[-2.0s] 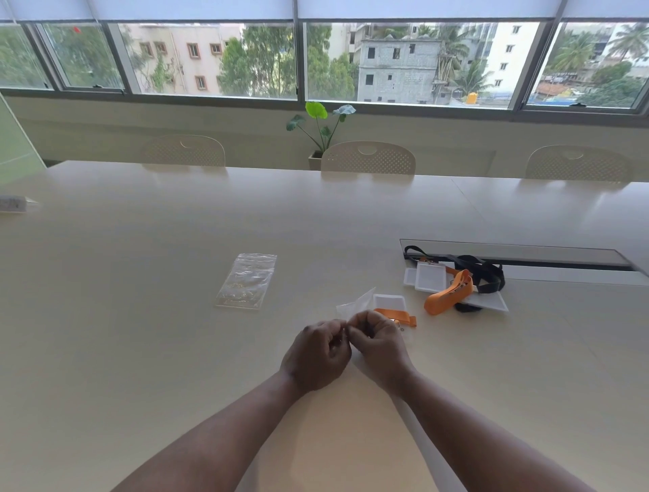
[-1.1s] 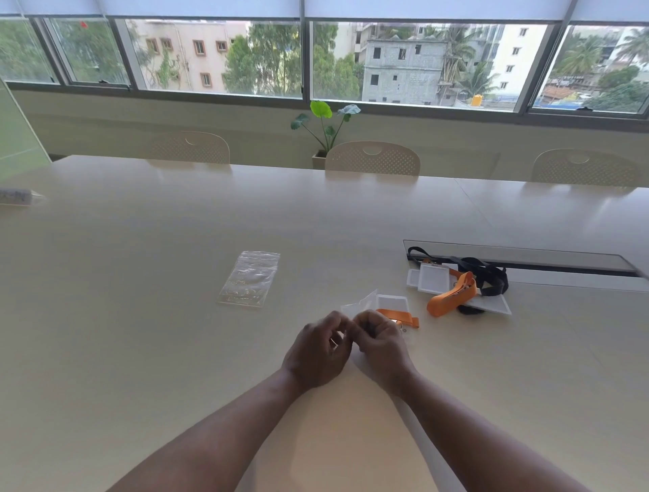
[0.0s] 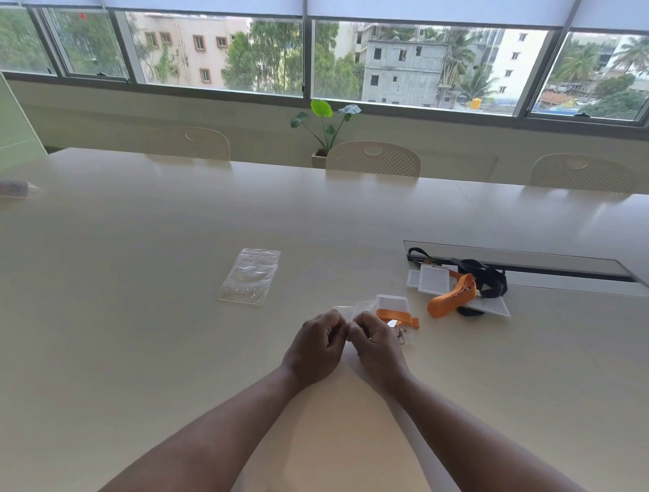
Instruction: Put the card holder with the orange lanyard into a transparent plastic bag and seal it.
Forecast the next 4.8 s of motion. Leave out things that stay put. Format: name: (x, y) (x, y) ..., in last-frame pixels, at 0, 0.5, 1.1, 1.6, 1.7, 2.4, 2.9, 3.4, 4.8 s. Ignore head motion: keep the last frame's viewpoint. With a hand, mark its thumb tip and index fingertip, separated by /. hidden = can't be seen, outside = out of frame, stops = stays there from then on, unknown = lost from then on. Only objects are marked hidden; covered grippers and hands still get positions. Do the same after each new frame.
left hand: (342, 326)/(335, 337) (344, 322)/(342, 337) (343, 325)/(347, 342) (344, 328)/(332, 340) (343, 330)/(333, 341) (335, 332)/(333, 329) (333, 328)/(329, 316) (324, 308)/(330, 314) (346, 336)/(318, 281)
right hand: (349, 327)/(356, 339) (352, 335)/(347, 339) (348, 329)/(348, 342) (351, 333)/(363, 346) (352, 334)/(363, 347) (359, 330)/(362, 329) (370, 326)/(369, 320) (367, 325)/(380, 324) (360, 345)/(363, 307)

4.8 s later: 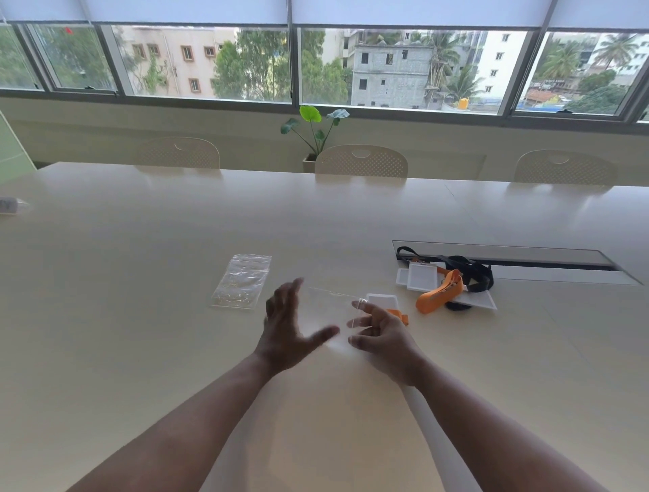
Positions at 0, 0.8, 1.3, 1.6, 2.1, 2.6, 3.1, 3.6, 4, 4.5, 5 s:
transparent plastic zip bag: (330, 312) (346, 324) (346, 325) (359, 318) (370, 320) (363, 318) (361, 313) (367, 315) (356, 311) (361, 321) (364, 326)
card holder with orange lanyard: (386, 309) (386, 309) (386, 309) (394, 311) (394, 313) (389, 306) (392, 295) (403, 298) (419, 297) (406, 313) (396, 323)
left hand: (336, 335)/(308, 283) (355, 347)/(350, 300) (379, 311)/(374, 311) (383, 299)/(383, 304) (392, 299)/(393, 309) (375, 291)/(395, 306) (378, 287)/(400, 301) (384, 304)/(395, 304) (376, 327)/(367, 297) (377, 348)/(369, 302) (385, 358)/(379, 301)
right hand: (351, 343)/(352, 306) (363, 326)/(363, 312) (397, 310)/(412, 323) (397, 311)/(407, 320) (395, 314)/(403, 318) (399, 305)/(421, 304) (392, 299)/(383, 299) (410, 297)/(416, 296) (429, 287)/(432, 282) (404, 291)/(406, 291) (388, 297)/(390, 299)

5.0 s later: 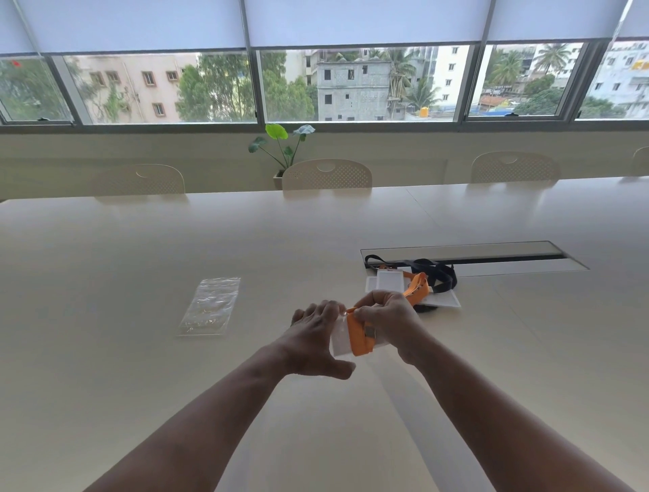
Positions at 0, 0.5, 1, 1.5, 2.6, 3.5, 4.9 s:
card holder with orange lanyard: (358, 333) (354, 339) (353, 340) (348, 340) (348, 347) (346, 348) (334, 341)
right hand: (353, 308)/(354, 309) (350, 312)/(353, 314) (351, 315)/(353, 317) (352, 316)/(353, 320) (352, 331)/(347, 328) (350, 330)/(349, 328) (350, 337)/(358, 316)

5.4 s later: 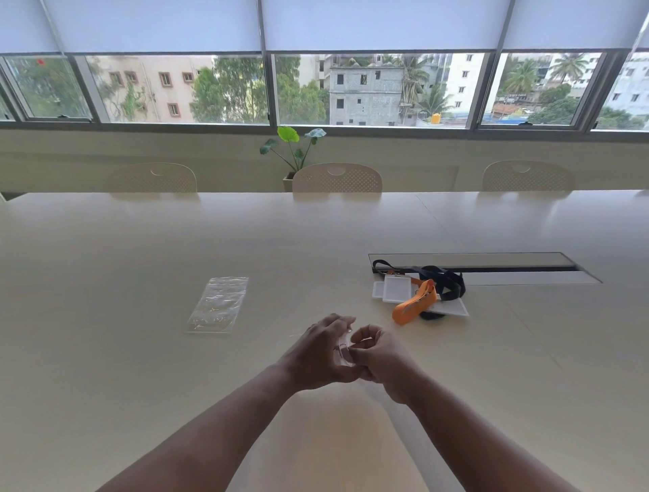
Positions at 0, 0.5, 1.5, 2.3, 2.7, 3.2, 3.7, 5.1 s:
transparent plastic zip bag: (341, 350) (320, 366) (319, 375) (321, 374) (323, 379) (324, 381) stops
card holder with orange lanyard: (340, 354) (323, 369) (322, 376) (323, 376) (324, 380) (324, 383) stops
left hand: (366, 375)/(353, 318) (335, 339)/(339, 343) (340, 343)/(335, 350) (338, 338)/(338, 347) (342, 343)/(338, 351) stops
right hand: (342, 354)/(351, 343) (344, 365)/(351, 353) (339, 368)/(346, 363) (346, 356)/(348, 356) (343, 350)/(350, 355) (341, 352)/(346, 356) (343, 355)/(346, 359) (340, 355)/(348, 363)

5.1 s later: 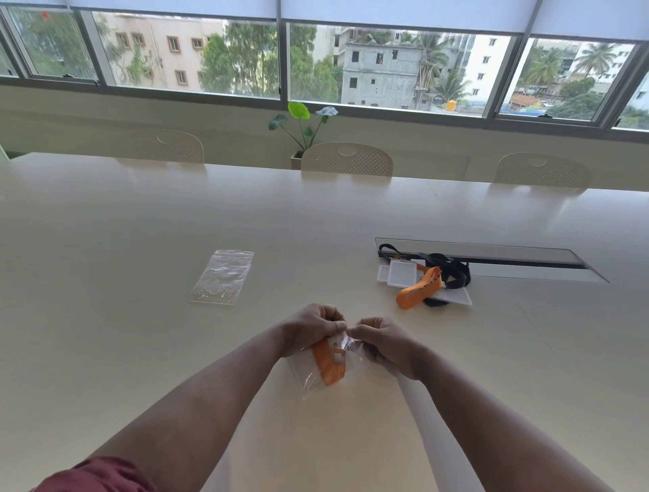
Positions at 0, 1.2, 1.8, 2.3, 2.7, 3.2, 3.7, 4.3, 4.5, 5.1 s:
transparent plastic zip bag: (327, 361) (347, 367) (344, 370) (342, 371) (348, 369) (344, 372) (353, 372) (356, 377) stops
card holder with orange lanyard: (328, 361) (347, 366) (344, 369) (343, 371) (348, 369) (344, 370) (353, 372) (356, 376) stops
left hand: (345, 326)/(346, 330) (354, 329)/(351, 330) (357, 327)/(352, 326) (356, 335)/(352, 333) (339, 336)/(350, 338) (342, 336)/(348, 333) (343, 342)/(349, 334) stops
right hand: (344, 333)/(350, 341) (353, 336)/(355, 328) (349, 344)/(358, 328) (347, 345)/(357, 337) (352, 344)/(355, 333) (357, 335)/(357, 340) stops

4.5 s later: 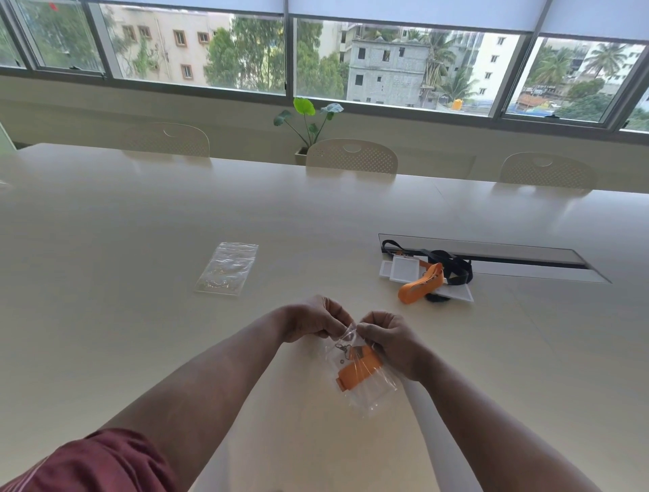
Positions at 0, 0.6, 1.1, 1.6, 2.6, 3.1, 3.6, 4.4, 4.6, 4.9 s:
left hand: (345, 339)/(350, 332) (344, 334)/(351, 329) (344, 332)/(349, 329) (344, 331)/(348, 328) (353, 331)/(349, 337) (353, 332)/(350, 336) (351, 331)/(348, 336) (350, 327)/(352, 329) (351, 327)/(350, 331) (351, 321)/(352, 327)

